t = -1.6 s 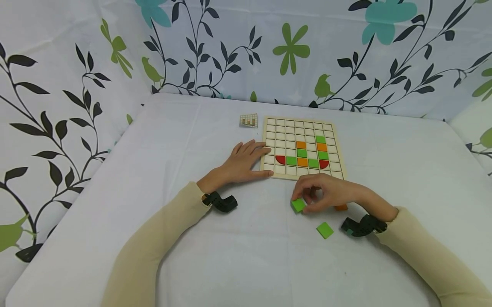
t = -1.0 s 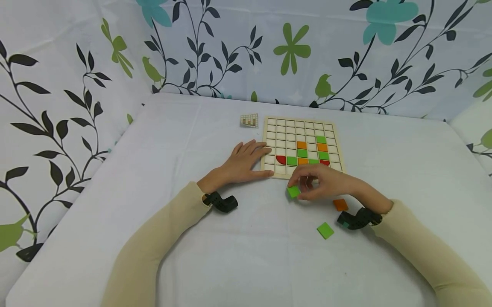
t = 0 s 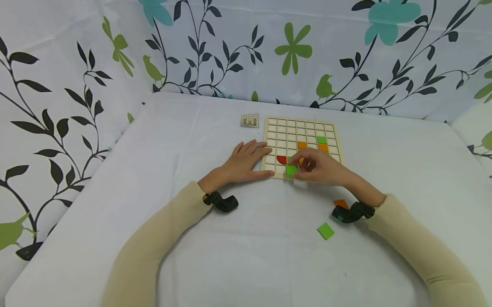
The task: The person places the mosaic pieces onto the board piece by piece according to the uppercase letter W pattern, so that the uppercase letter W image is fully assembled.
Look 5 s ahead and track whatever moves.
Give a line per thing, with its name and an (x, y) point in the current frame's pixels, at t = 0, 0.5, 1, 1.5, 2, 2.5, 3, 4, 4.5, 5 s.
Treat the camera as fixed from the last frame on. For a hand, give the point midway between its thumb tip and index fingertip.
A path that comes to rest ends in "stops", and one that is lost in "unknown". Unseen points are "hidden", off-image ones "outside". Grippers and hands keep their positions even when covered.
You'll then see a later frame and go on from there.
green square mosaic tile: (291, 171) (289, 161) (289, 155) (288, 153) (285, 151) stops
right hand: (287, 171) (285, 163) (286, 157) (283, 154) (281, 152) (278, 152) (279, 150) (278, 150) (280, 150) (283, 150)

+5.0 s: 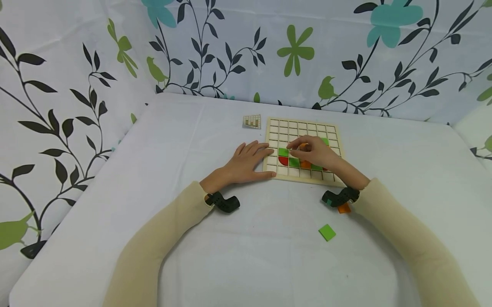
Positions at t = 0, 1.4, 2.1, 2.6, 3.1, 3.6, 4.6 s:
right hand: (285, 151) (290, 163) (296, 178) (303, 185) (313, 192) (322, 196) (336, 207)

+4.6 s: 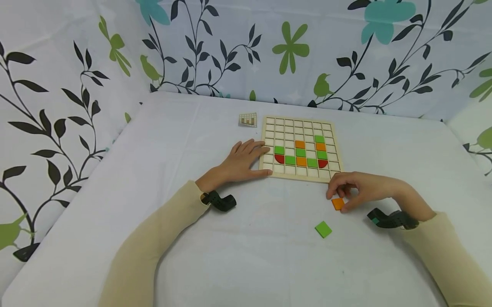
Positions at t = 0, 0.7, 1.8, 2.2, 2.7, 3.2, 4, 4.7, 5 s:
orange square mosaic tile: (338, 204) (338, 203) (334, 203) (331, 200) (322, 192) (314, 185) (307, 174) (301, 166) (297, 161)
right hand: (331, 204) (332, 205) (328, 204) (325, 201) (317, 194) (309, 186) (302, 174) (297, 166) (292, 163)

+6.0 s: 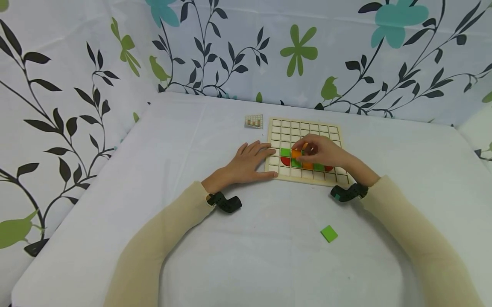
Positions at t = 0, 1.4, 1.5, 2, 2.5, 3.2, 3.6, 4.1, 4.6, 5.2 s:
orange square mosaic tile: (296, 153) (288, 145) stops
right hand: (291, 155) (282, 146) (282, 146) (281, 145) (280, 145) (281, 144) (282, 143) (285, 142) (287, 146) (290, 154)

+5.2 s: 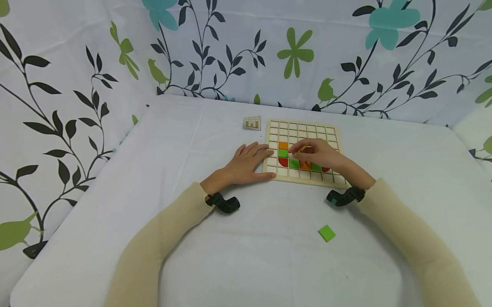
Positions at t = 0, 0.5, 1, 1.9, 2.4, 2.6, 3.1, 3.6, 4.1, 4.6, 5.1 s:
right hand: (287, 154) (291, 158) (296, 166) (306, 186) (311, 195) (314, 203) (322, 217) (325, 228) (324, 233) (322, 231) (319, 225)

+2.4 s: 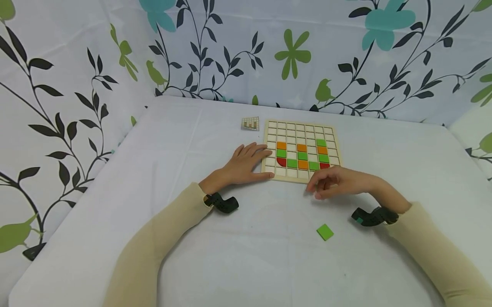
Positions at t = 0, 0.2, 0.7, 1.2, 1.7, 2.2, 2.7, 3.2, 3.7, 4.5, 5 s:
green square mosaic tile: (325, 232) (325, 232) (325, 232) (325, 232) (325, 231) (323, 229) (320, 224) (317, 219) (314, 210) (303, 189) (300, 178)
right hand: (309, 195) (311, 203) (319, 216) (322, 227) (321, 233) (320, 230) (317, 225) (315, 220) (311, 211) (300, 190) (297, 179)

